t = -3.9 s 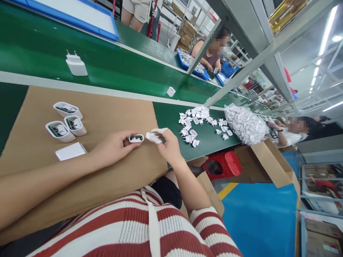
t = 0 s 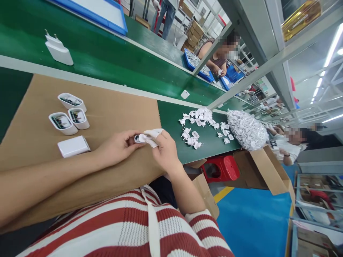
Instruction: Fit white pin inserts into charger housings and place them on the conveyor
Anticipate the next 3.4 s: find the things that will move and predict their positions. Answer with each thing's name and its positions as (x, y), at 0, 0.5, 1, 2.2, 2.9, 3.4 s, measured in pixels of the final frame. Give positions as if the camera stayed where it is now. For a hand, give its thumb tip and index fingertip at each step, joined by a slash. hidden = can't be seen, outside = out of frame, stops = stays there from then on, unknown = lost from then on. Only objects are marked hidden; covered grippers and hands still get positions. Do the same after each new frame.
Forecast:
white charger housing: (139, 138) (140, 141) (133, 83) (84, 65) stops
white pin insert: (144, 137) (140, 137) (130, 79) (85, 56) stops
white charger housing: (185, 94) (185, 94) (185, 94) (141, 113) (139, 143) (141, 143)
white pin insert: hidden hidden hidden (169, 117) (148, 138) (140, 141)
left hand: (143, 143)/(144, 138) (142, 143)/(140, 144) (139, 89)/(132, 83) (152, 119)/(158, 115) (137, 146)/(145, 139) (140, 146)/(144, 138)
right hand: (152, 139)/(143, 132) (148, 143)/(138, 135) (176, 121)/(179, 116) (171, 119)/(170, 114) (150, 138)/(149, 133) (147, 143)/(141, 138)

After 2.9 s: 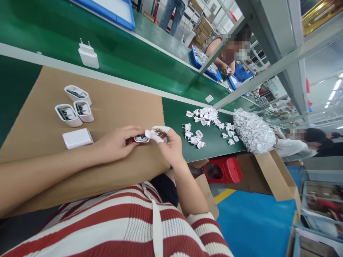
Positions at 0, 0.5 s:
white pin insert: (151, 134) (142, 136)
right hand: (152, 135)/(152, 129) (149, 139)/(144, 134)

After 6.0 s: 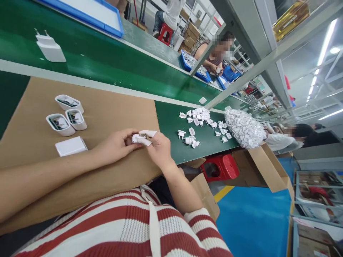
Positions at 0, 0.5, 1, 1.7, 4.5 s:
white charger housing: (137, 139) (139, 139) (139, 139) (137, 138) (109, 68)
white pin insert: (141, 137) (152, 134) (144, 136) (140, 137) (106, 59)
white charger housing: (203, 101) (203, 101) (203, 101) (203, 101) (163, 129)
left hand: (143, 143)/(142, 137) (132, 126)/(129, 122) (143, 144)/(139, 131) (141, 141)/(142, 134) (145, 135)/(148, 122)
right hand: (142, 137)/(139, 135) (151, 133)/(153, 129) (147, 136)/(145, 133) (141, 137)/(136, 136) (159, 113)/(157, 111)

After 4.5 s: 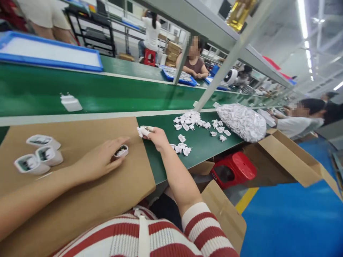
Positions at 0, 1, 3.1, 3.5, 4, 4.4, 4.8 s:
white charger housing: (121, 151) (121, 152) hidden hidden hidden (63, 99) (63, 99)
white pin insert: (143, 131) (129, 148) hidden hidden hidden (58, 92) (58, 92)
white charger housing: hidden (182, 102) (182, 102) (180, 102) (178, 102) (136, 155) (112, 165)
white pin insert: hidden hidden hidden hidden (164, 118) (159, 126) (142, 150)
left hand: (125, 156)/(130, 142) (125, 154)/(124, 151) unknown
right hand: (139, 130)/(139, 128) (126, 149)/(116, 148) (160, 126)/(160, 121) (161, 126)/(161, 121) (163, 126)/(162, 121) (157, 129)/(156, 125) (139, 153)/(142, 144)

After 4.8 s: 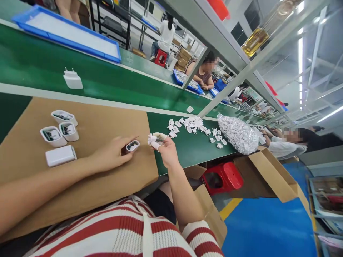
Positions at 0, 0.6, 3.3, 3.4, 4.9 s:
white charger housing: (132, 146) (127, 146) hidden hidden (34, 67)
white pin insert: (153, 141) (139, 147) hidden hidden (28, 58)
white charger housing: (190, 109) (190, 109) (154, 97) (153, 98) (134, 143)
white pin insert: hidden hidden hidden (166, 115) (143, 144)
left hand: (134, 152)/(138, 137) (137, 152)/(138, 148) (169, 102)/(161, 98) (167, 102)/(160, 98) (139, 148)/(137, 143)
right hand: (151, 143)/(153, 136) (147, 149)/(146, 143) unknown

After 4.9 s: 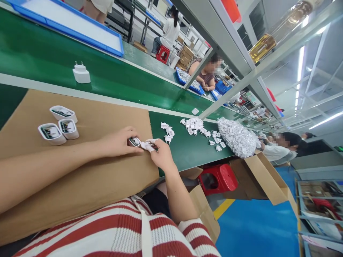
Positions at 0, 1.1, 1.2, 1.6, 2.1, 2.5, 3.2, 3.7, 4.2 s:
white charger housing: (135, 142) (133, 136) (136, 136) (141, 127) (93, 102) (19, 63) stops
white pin insert: (146, 146) (136, 133) (139, 132) (142, 122) (93, 95) (12, 50) stops
white charger housing: (69, 128) (69, 128) (69, 128) (69, 128) (69, 128) (68, 128) (125, 145) (122, 144) (122, 145)
white pin insert: hidden hidden hidden hidden (168, 133) (160, 131) (139, 141) (125, 140) (124, 141)
left hand: (141, 149)/(139, 143) (141, 140)/(136, 140) (140, 141)/(135, 142) (142, 129)/(134, 127) unknown
right hand: (149, 147)/(145, 142) (142, 139)/(136, 135) (141, 139)/(136, 135) (151, 131)/(155, 121) (165, 134)/(169, 128) (158, 134)/(158, 126) (142, 143)/(138, 137) (133, 145)/(125, 144) (132, 146)/(124, 143)

